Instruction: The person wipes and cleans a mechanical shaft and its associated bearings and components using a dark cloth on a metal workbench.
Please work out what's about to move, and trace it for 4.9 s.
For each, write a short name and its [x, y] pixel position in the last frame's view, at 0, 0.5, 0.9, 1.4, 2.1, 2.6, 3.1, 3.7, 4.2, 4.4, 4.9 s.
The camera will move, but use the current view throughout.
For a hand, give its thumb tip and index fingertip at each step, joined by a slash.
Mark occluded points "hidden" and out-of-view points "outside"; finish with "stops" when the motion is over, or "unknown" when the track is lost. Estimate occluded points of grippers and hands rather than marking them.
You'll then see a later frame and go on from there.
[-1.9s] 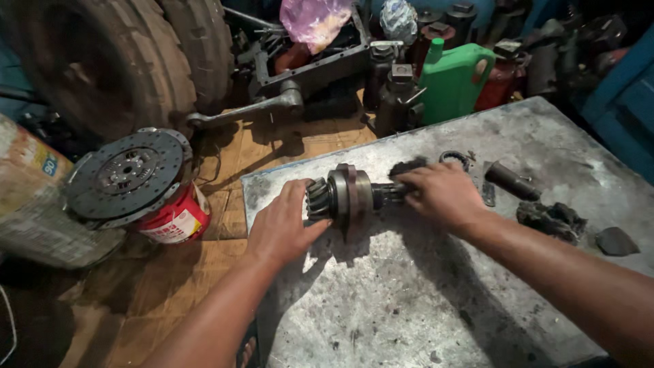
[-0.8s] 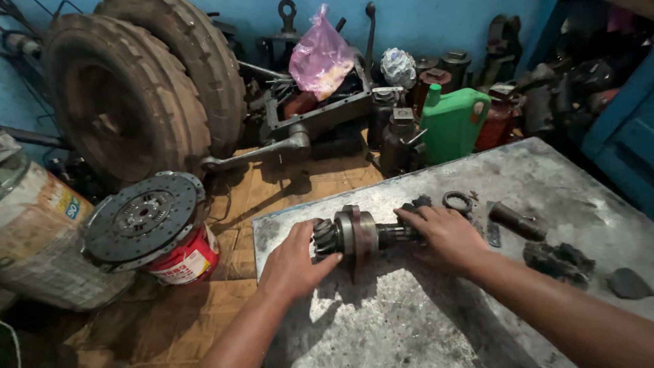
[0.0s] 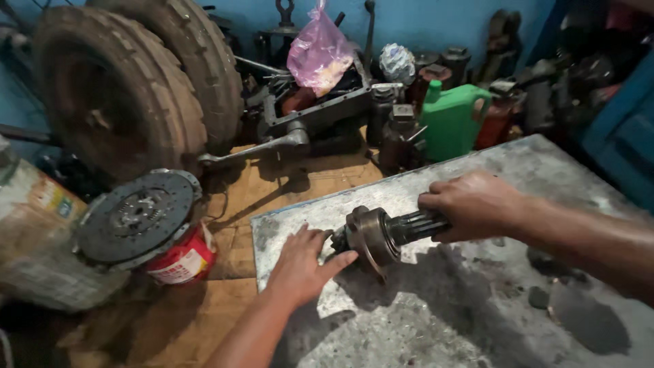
splined pinion shaft with bearing housing: [388, 232] [393, 237] [378, 235] [388, 236] [388, 236] [388, 236] [388, 236] [374, 228] stops
dark greasy cloth: [396, 205] [378, 194] [360, 184] [413, 147] [396, 154] [401, 129] [419, 186] [404, 240] [406, 240] [406, 223] [403, 222]
left hand: [354, 257]/[321, 232] [345, 238]/[319, 215] [346, 237]/[322, 212] [403, 172]/[386, 118] [376, 124]/[389, 132] [404, 126]/[415, 116] [367, 179]/[369, 164] [382, 272]/[363, 213] [390, 266]/[359, 209] [390, 270]/[368, 216] [390, 268]/[366, 213]
right hand: [440, 237]/[432, 211] [427, 218]/[405, 196] [362, 224]/[352, 180] [422, 117]/[406, 102] [391, 183]/[384, 127] [413, 189]/[401, 115] [431, 192]/[423, 176] [403, 245]/[404, 229] [408, 239]/[411, 224] [401, 218]/[400, 209] [400, 215]/[395, 205]

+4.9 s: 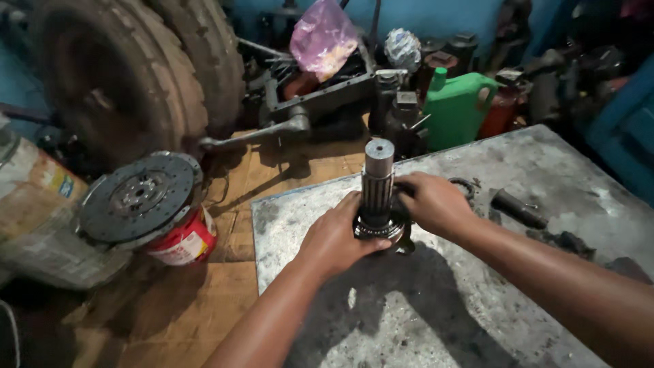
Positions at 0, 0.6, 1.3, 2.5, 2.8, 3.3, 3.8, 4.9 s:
dark greasy cloth: [402, 201] [392, 255] [382, 285] [402, 292] [416, 226] [421, 232] [412, 218] [405, 246]
left hand: [388, 247]/[365, 192] [378, 245]/[360, 191] [379, 251]/[360, 191] [381, 261]/[354, 189] [384, 260]/[354, 188] [386, 261]/[352, 192] [384, 258]/[352, 190] [380, 251]/[352, 191]
right hand: [399, 195]/[394, 184] [406, 274]/[398, 250] [393, 291]/[387, 274] [412, 285]/[403, 279] [416, 227]/[418, 208] [421, 236]/[419, 216] [408, 225]/[412, 209] [413, 265]/[409, 220]

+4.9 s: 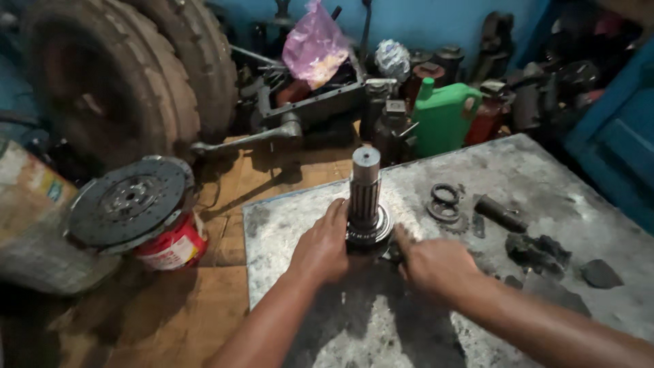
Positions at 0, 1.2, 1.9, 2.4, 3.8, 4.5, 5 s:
dark greasy cloth: [395, 251] [415, 228] [390, 189] [390, 202] [391, 209] [387, 207] [389, 217]
left hand: [371, 256]/[345, 198] [384, 258]/[336, 202] [380, 248]/[348, 191] [382, 249]/[354, 198] [375, 252]/[339, 193] stops
right hand: [403, 269]/[400, 226] [420, 236]/[423, 213] [388, 187]/[386, 165] [382, 190]/[378, 185] [383, 206]/[383, 192] [375, 200]/[373, 191] [385, 211]/[383, 204]

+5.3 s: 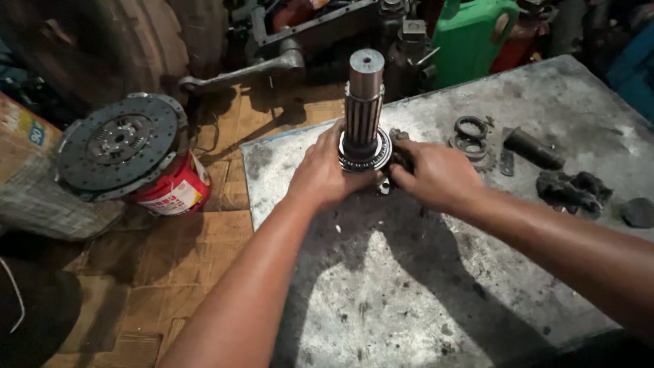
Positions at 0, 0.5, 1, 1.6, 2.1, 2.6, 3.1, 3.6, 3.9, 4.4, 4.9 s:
dark greasy cloth: [401, 153] [401, 147] [405, 155] [406, 136] [403, 165] [407, 168] [375, 182] [416, 139] [400, 160] [404, 144] [385, 183]
left hand: [378, 179]/[339, 117] [381, 174]/[337, 114] [380, 178]/[338, 115] [380, 177]/[336, 117] [378, 175]/[338, 114] [371, 176]/[347, 111] [362, 177]/[339, 116] [369, 174]/[331, 119] [376, 170]/[332, 121] [375, 176]/[331, 133] [374, 174]/[330, 122]
right hand: [397, 168]/[395, 143] [399, 149]/[393, 135] [405, 152]/[397, 136] [405, 144]/[400, 127] [403, 186]/[391, 163] [410, 193]/[395, 162] [392, 209]/[376, 190] [418, 153]/[421, 118] [416, 185]/[402, 157] [411, 145]/[409, 131] [395, 196]/[398, 185]

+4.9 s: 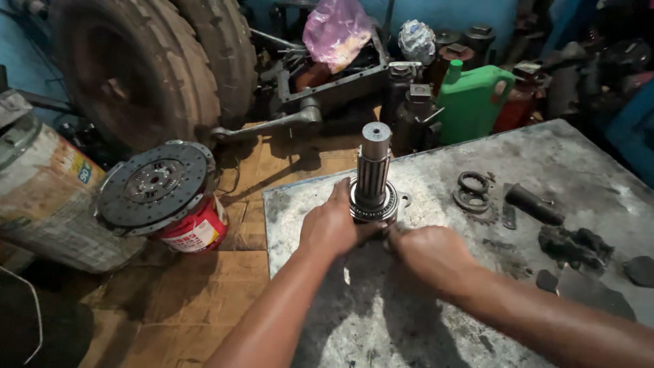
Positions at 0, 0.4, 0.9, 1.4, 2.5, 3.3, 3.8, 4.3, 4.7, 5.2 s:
splined pinion shaft with bearing housing: [371, 189] [372, 190] [370, 187] [369, 191] [371, 186] [371, 192] [372, 193] [371, 191] [371, 183] [394, 220]
dark greasy cloth: [391, 235] [423, 191] [398, 224] [415, 205] [411, 217] [408, 200] [408, 200] [399, 223] [377, 232] [418, 131]
left hand: [380, 226]/[341, 177] [385, 229]/[338, 188] [380, 230]/[346, 175] [382, 234]/[343, 176] [387, 228]/[336, 178] [390, 231]/[337, 182] [387, 234]/[342, 181] [384, 225]/[337, 184] [371, 197]/[336, 181] [413, 155]/[412, 106]
right hand: [401, 249]/[404, 238] [422, 187]/[417, 181] [409, 253]/[408, 235] [423, 202]/[419, 192] [410, 217]/[419, 211] [410, 205]/[417, 192] [416, 207]/[415, 193] [413, 253]/[402, 238] [393, 225]/[383, 220] [476, 105]/[383, 120]

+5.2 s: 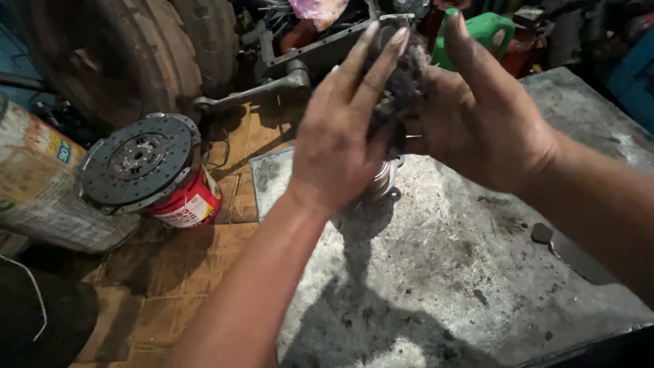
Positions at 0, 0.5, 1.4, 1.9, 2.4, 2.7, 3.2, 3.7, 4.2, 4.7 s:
splined pinion shaft with bearing housing: [378, 180] [378, 180] [363, 151] [361, 151] [364, 155] [363, 152] [366, 155] [364, 157] [365, 157] [361, 154]
dark greasy cloth: [400, 80] [332, 113] [360, 190] [343, 167] [337, 162] [335, 159] [340, 189] [338, 163] [341, 156] [337, 153]
left hand: [397, 109]/[393, 51] [334, 85]/[321, 101] [348, 210]/[354, 184] [350, 178]/[337, 162] [342, 158]/[324, 146] [333, 155]/[318, 141] [338, 184]/[323, 171] [340, 181]/[333, 164] [343, 151]/[338, 144] [338, 141]/[330, 138]
right hand: [459, 39]/[361, 69] [407, 92]/[390, 89] [373, 188]/[372, 139] [373, 189]/[371, 142] [362, 196]/[376, 146] [360, 195]/[379, 148] [362, 192]/[377, 149] [365, 196]/[377, 153] stops

